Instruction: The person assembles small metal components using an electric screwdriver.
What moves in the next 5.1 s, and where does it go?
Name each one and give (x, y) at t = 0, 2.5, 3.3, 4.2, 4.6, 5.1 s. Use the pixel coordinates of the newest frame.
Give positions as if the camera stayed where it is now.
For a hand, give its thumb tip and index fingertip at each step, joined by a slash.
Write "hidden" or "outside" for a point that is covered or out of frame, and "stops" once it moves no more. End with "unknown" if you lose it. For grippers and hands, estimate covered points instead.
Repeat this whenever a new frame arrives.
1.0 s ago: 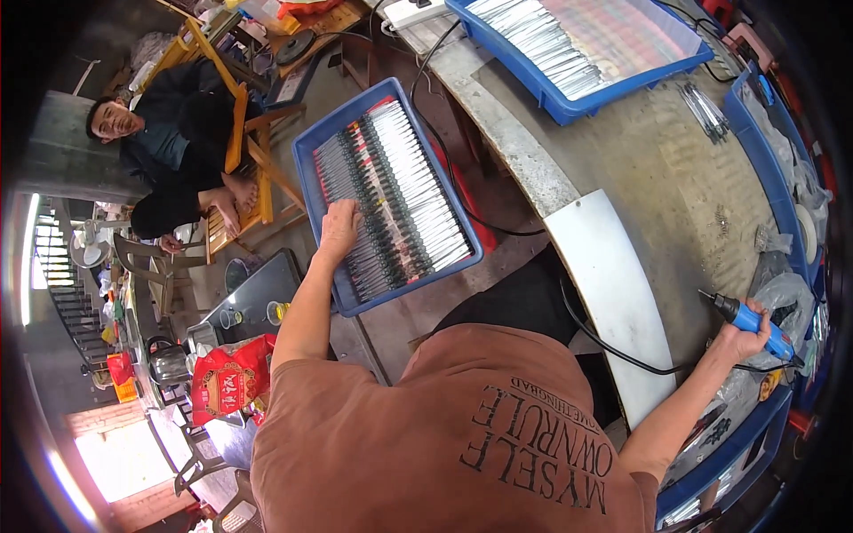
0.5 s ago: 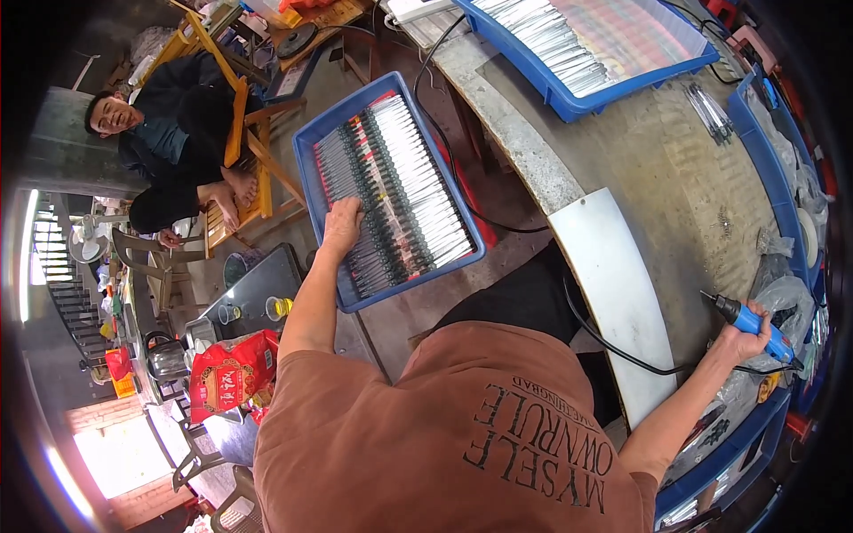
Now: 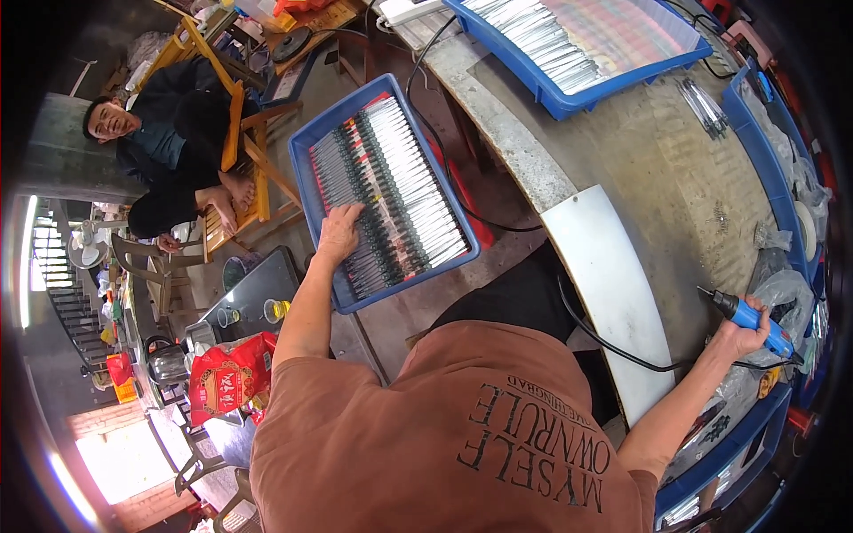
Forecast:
metal drawing compass: hidden hidden hidden (707, 109) (714, 123) (688, 140)
left hand: (349, 227)/(358, 205) (690, 110)/(698, 112) (695, 120)/(701, 115) (703, 127)/(711, 132) (704, 140)/(710, 143) (692, 143)/(696, 139)

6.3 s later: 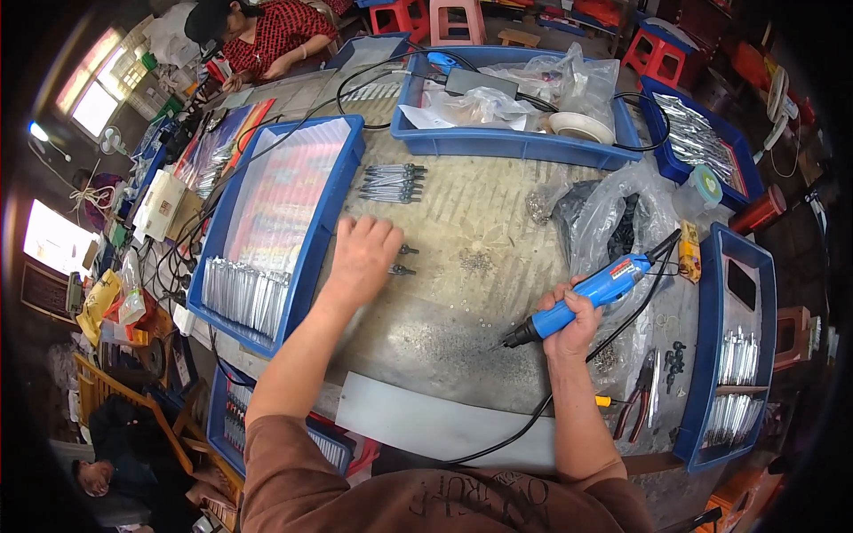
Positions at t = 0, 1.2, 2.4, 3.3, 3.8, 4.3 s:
metal drawing compass: hidden (388, 190) (410, 308) (428, 304) stops
metal drawing compass: (369, 236) (371, 287) stops
left hand: (391, 245)/(396, 235) (396, 183)/(395, 175) (424, 316)/(421, 309) (441, 308)/(439, 300) stops

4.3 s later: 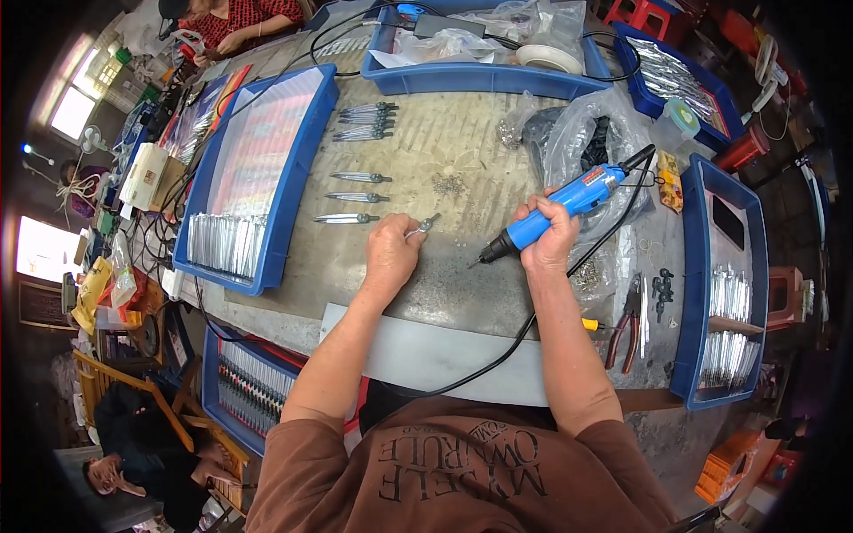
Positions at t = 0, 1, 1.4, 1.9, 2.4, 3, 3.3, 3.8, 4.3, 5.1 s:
blue electric screwdriver: (560, 205) (561, 205) (545, 197) (494, 164) (490, 160) (443, 148) (453, 154) (540, 180) (538, 187) (499, 163)
metal drawing compass: (407, 235) (408, 236) (404, 239) (402, 242) (403, 242) (403, 244) (406, 243) (420, 245) (423, 243) hidden
left hand: (419, 234)/(413, 229) (421, 237)/(414, 233) (428, 236)/(418, 231) (432, 239)/(423, 232) (432, 239)/(424, 233) (432, 237)/(425, 234) (432, 238)/(428, 233) (443, 241)/(439, 232) (443, 241)/(438, 238) unknown
right hand: (542, 202)/(546, 190) (540, 201)/(546, 190) (520, 197)/(530, 179) (453, 173)/(473, 146) (449, 169)/(466, 144) (404, 183)/(412, 158) (413, 184)/(424, 156) (492, 184)/(515, 152) (493, 190)/(513, 159) (454, 178)/(471, 152)

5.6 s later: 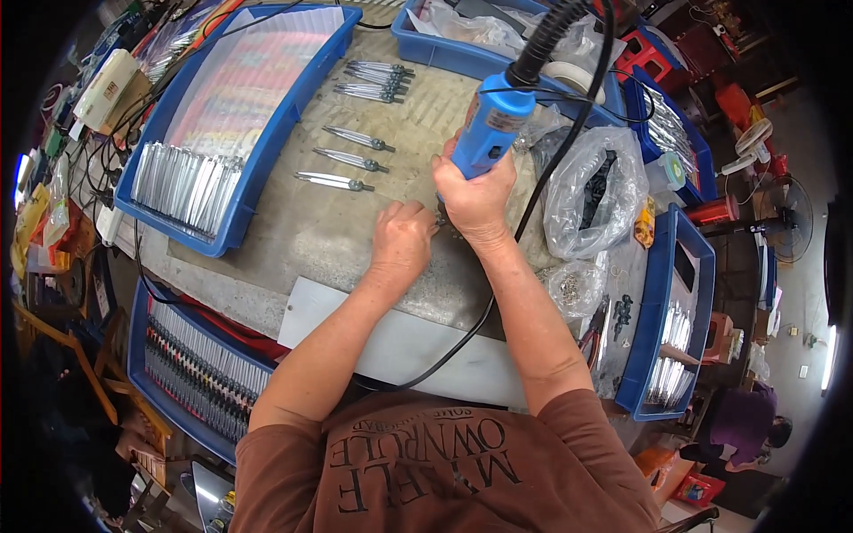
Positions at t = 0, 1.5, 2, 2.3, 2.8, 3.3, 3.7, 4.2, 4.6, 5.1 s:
blue electric screwdriver: (488, 133) (582, 233) (586, 232) (584, 231) (583, 231) (582, 228) (579, 225) (539, 167) (533, 164) (524, 161)
metal drawing compass: (336, 181) (335, 186) (354, 202) (397, 208) (406, 217) stops
right hand: (440, 157)/(460, 137) (562, 223)/(577, 204) (562, 220)/(574, 203) (560, 220)/(573, 204) (559, 219)/(573, 203) (559, 219)/(573, 203) (554, 218)/(568, 200) (493, 165)/(512, 144) (488, 162)/(509, 142) (476, 160)/(498, 140)

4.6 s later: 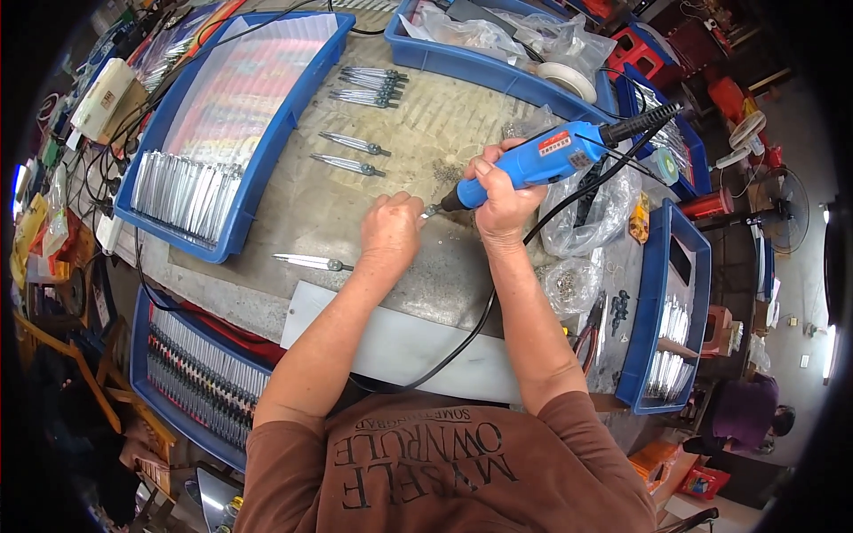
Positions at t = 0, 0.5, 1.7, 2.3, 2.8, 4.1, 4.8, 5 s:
blue electric screwdriver: (528, 164) (519, 161) (565, 200) (549, 200) (541, 196) (530, 184) (517, 195) (557, 244)
metal drawing compass: (411, 220) (409, 220) (420, 251) stops
left hand: (420, 220)/(416, 215) (420, 220)/(416, 216) (424, 253)/(425, 243) (424, 252)/(424, 245) (427, 251)/(426, 245) (428, 251)/(427, 246) (427, 248)/(429, 244) (420, 250)/(423, 245)
right hand: (483, 163)/(504, 143) (471, 162)/(493, 141) (523, 193)/(544, 172) (504, 197)/(525, 174) (494, 197)/(514, 174) (479, 191)/(501, 167) (455, 201)/(483, 171) (501, 230)/(539, 201)

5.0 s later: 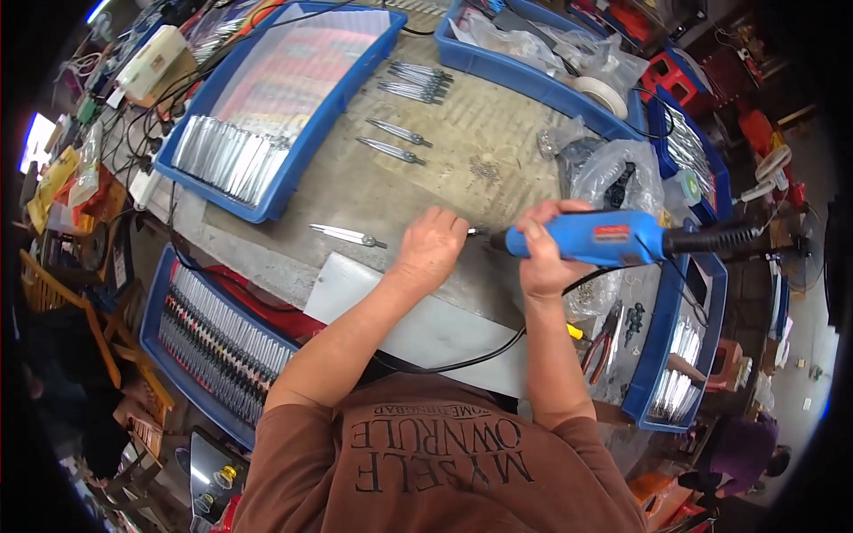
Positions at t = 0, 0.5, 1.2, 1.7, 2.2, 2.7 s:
blue electric screwdriver: (580, 239) (596, 239) stops
metal drawing compass: (448, 235) (355, 215) (364, 219) stops
metal drawing compass: (392, 151) (392, 151) (389, 157) (433, 199) (444, 225) (448, 231)
left hand: (449, 239)/(454, 233) (358, 224)/(361, 218) (392, 166)/(399, 156) (430, 204)/(437, 196) (440, 230)/(448, 224) (448, 234)/(451, 225)
right hand: (530, 220)/(567, 197) (574, 226)/(590, 210) stops

